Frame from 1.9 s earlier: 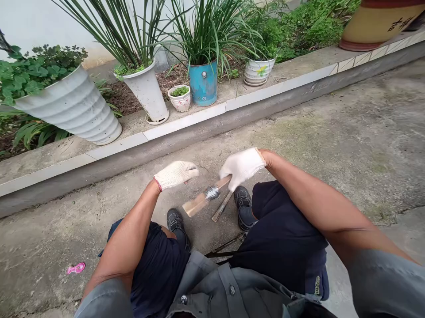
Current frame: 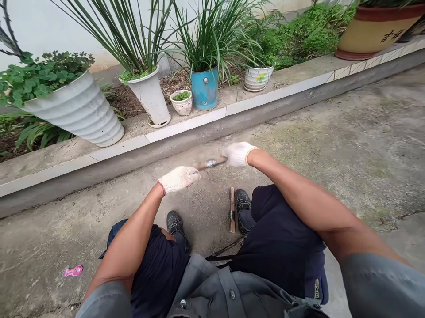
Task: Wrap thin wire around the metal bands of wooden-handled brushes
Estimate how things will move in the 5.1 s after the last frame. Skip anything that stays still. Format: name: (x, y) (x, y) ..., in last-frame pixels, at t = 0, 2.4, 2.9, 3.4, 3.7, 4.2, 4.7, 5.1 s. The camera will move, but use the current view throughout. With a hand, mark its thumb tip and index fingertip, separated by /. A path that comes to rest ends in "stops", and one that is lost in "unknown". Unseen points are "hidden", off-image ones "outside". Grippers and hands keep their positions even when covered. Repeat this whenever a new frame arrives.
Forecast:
wooden stick with thick wire coil: (211, 163) hidden (205, 153) (202, 145) (200, 140) (211, 216) (219, 168) (186, 143)
wooden stick with thin wire coil: (232, 210) (226, 232) (230, 227) (229, 230) (229, 229) (229, 231) (225, 227) (223, 225)
thin metal wire: (203, 173) (213, 192) (212, 175) (215, 193) (209, 168) (210, 194) (201, 182) (196, 178)
left hand: (199, 176)/(195, 184) (206, 189)/(205, 194) (212, 191)/(211, 201) (214, 196)/(209, 205) (208, 189)/(210, 196) (207, 194)/(204, 200) (194, 178)/(195, 182) (195, 165)/(193, 173)

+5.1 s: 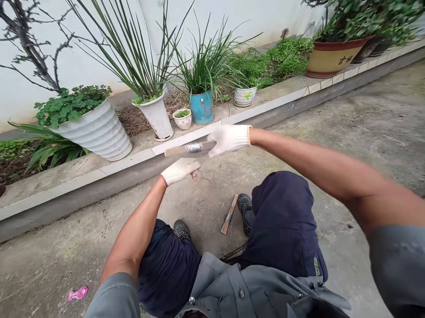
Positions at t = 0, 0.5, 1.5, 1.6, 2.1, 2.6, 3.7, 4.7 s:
wooden stick with thick wire coil: (193, 148) (211, 179) (200, 143) (204, 140) (205, 179) (218, 175) (204, 166) (207, 150)
wooden stick with thin wire coil: (229, 215) (227, 206) (226, 203) (225, 202) (229, 206) (231, 205) (231, 203) (229, 200)
thin metal wire: (203, 177) (197, 169) (204, 157) (207, 157) (201, 172) (208, 172) (207, 172) (209, 168)
left hand: (201, 166)/(200, 173) (192, 166)/(191, 172) (211, 170)/(211, 178) (212, 173)/(213, 180) (201, 170)/(198, 178) (204, 171)/(204, 177) (207, 173)/(204, 181) (221, 180)/(221, 187)
right hand: (211, 156)/(214, 150) (227, 173)/(224, 172) (208, 154)/(211, 153) (215, 149)/(217, 148) (218, 174)/(218, 174) (230, 166)/(229, 166) (216, 170)/(217, 168) (221, 155)/(222, 154)

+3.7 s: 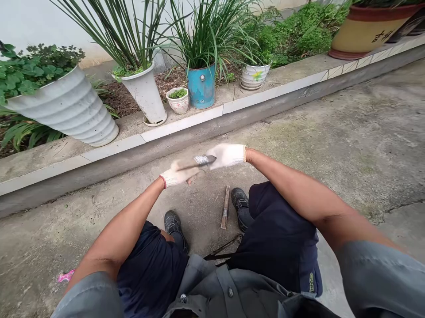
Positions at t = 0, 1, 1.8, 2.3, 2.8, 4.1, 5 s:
wooden stick with thick wire coil: (199, 162) (202, 143) (205, 150) (201, 163) (216, 179) (200, 137) (215, 151)
thin metal wire: (201, 170) (203, 167) (206, 165) (205, 172) (205, 172) (203, 157) (205, 172)
left hand: (201, 171)/(197, 179) (216, 181)/(215, 189) (211, 180)/(211, 187) (206, 177)/(205, 184) (199, 172)/(196, 180) (213, 180)/(211, 189) (205, 182)/(206, 187)
right hand: (212, 167)/(213, 165) (219, 150)/(220, 148) (223, 151)/(222, 150) (216, 167)/(217, 165) (236, 169)/(232, 169) (215, 151)/(216, 149) (232, 153)/(229, 151)

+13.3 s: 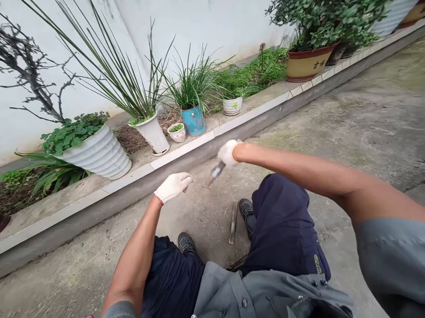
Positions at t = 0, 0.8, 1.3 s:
wooden stick with thick wire coil: (216, 171) (220, 188) (190, 150)
thin metal wire: (201, 185) (203, 185) (200, 171)
left hand: (192, 180)/(193, 185) (194, 178)/(195, 185) (205, 189)/(207, 197)
right hand: (231, 167)/(228, 165) (237, 177)/(234, 176) (210, 153)/(207, 148)

